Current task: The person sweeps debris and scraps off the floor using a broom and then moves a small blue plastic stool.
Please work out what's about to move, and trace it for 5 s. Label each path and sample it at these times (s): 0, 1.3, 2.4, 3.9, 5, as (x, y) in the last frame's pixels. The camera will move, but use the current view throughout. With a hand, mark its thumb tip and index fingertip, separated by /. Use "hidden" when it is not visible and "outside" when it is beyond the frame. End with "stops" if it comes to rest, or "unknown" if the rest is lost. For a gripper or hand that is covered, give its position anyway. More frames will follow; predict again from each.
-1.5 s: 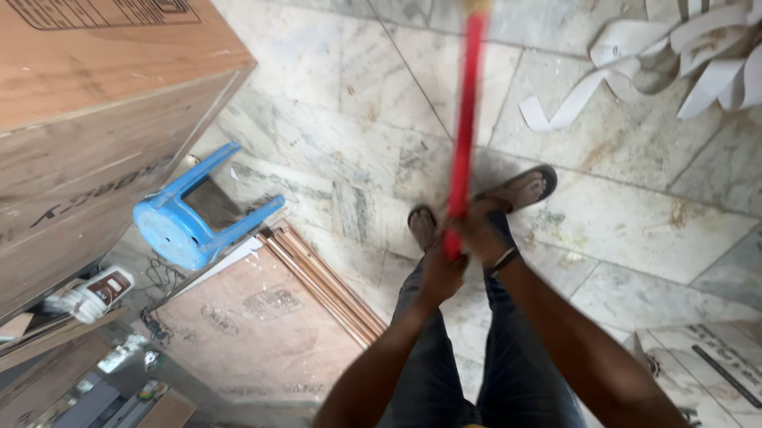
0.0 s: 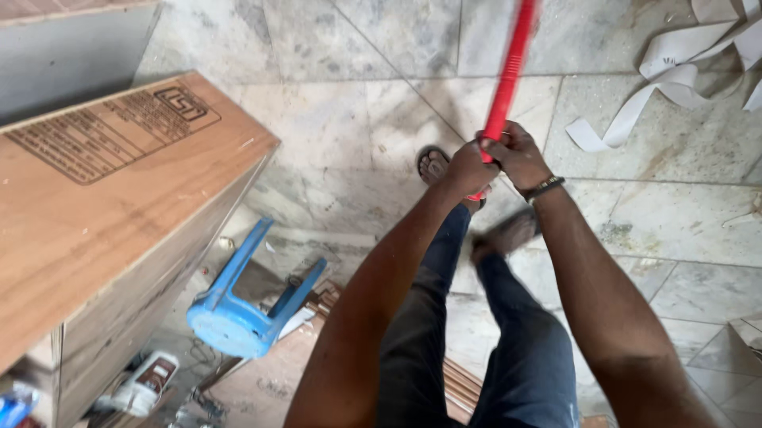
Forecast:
grass broom with red handle: (522, 30) (607, 23) (584, 87) (560, 299) outside
bunch of white scrap strips: (679, 65) (679, 65) (679, 65) hidden outside
left hand: (499, 162)/(495, 149) (591, 266)/(577, 246) (503, 233)/(506, 210) (460, 356)/(458, 350) (636, 342)/(632, 347)
right hand: (490, 137)/(490, 124) (559, 241)/(562, 213) (506, 211)/(512, 202) (468, 324)/(468, 316) (652, 332)/(646, 320)

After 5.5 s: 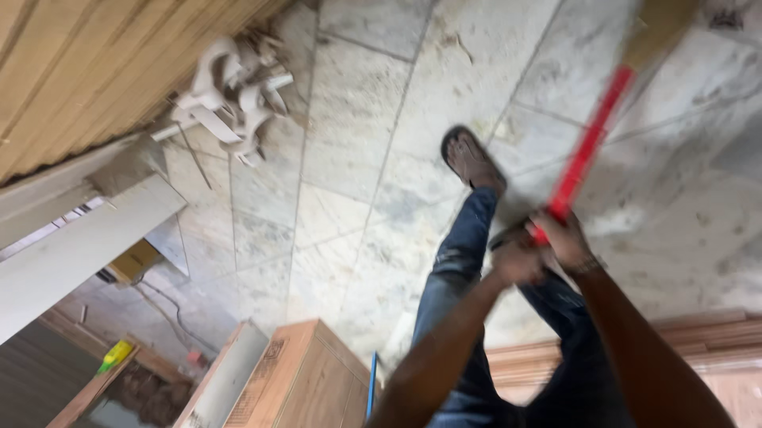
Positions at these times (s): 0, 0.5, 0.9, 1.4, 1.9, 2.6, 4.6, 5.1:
grass broom with red handle: (610, 101) (543, 87) (666, 322) (496, 363) outside outside outside outside
left hand: (542, 242)/(541, 244) (515, 249)/(516, 255) (531, 324)/(518, 321) (485, 373)/(480, 382) outside outside outside outside
right hand: (529, 210)/(528, 210) (504, 216)/(506, 203) (532, 298)/(540, 290) outside/(578, 415) outside outside outside outside

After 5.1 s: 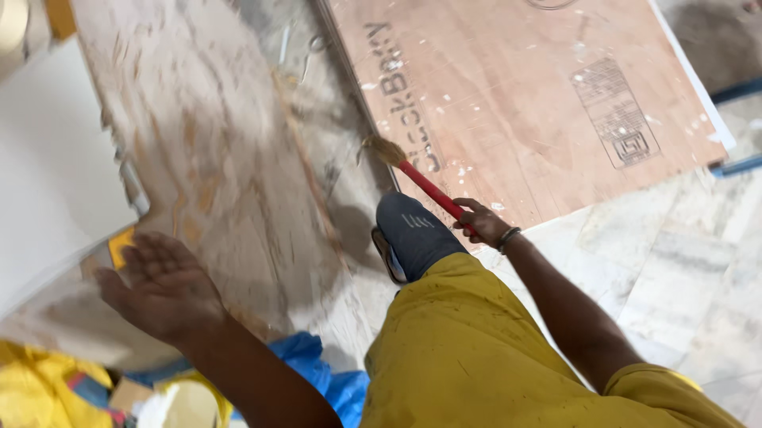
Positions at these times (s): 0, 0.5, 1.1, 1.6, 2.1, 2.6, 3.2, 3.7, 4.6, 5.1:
grass broom with red handle: (419, 181) (450, 122) (471, 46) outside outside outside outside outside outside outside
stack of white laminate sheets: (54, 172) (14, 180) (27, 145) outside outside outside outside stops
left hand: (102, 285)/(131, 252) (69, 221)/(80, 191) (132, 155)/(171, 190) outside outside outside outside outside outside outside
right hand: (458, 214)/(454, 200) (457, 162)/(455, 152) (511, 78)/(497, 75) outside outside outside outside outside outside outside

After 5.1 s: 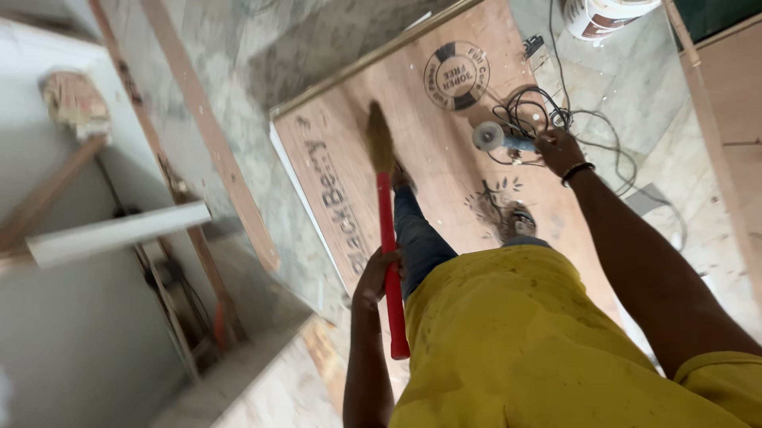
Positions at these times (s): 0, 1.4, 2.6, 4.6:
grass broom with red handle: (386, 214) (355, 139) (302, 64) (412, 129)
left hand: (399, 253)/(402, 250) (356, 25)/(373, 51) outside (383, 7)/(381, 18)
right hand: (536, 139)/(539, 137) (373, 137)/(376, 127) (309, 82)/(313, 72) unknown

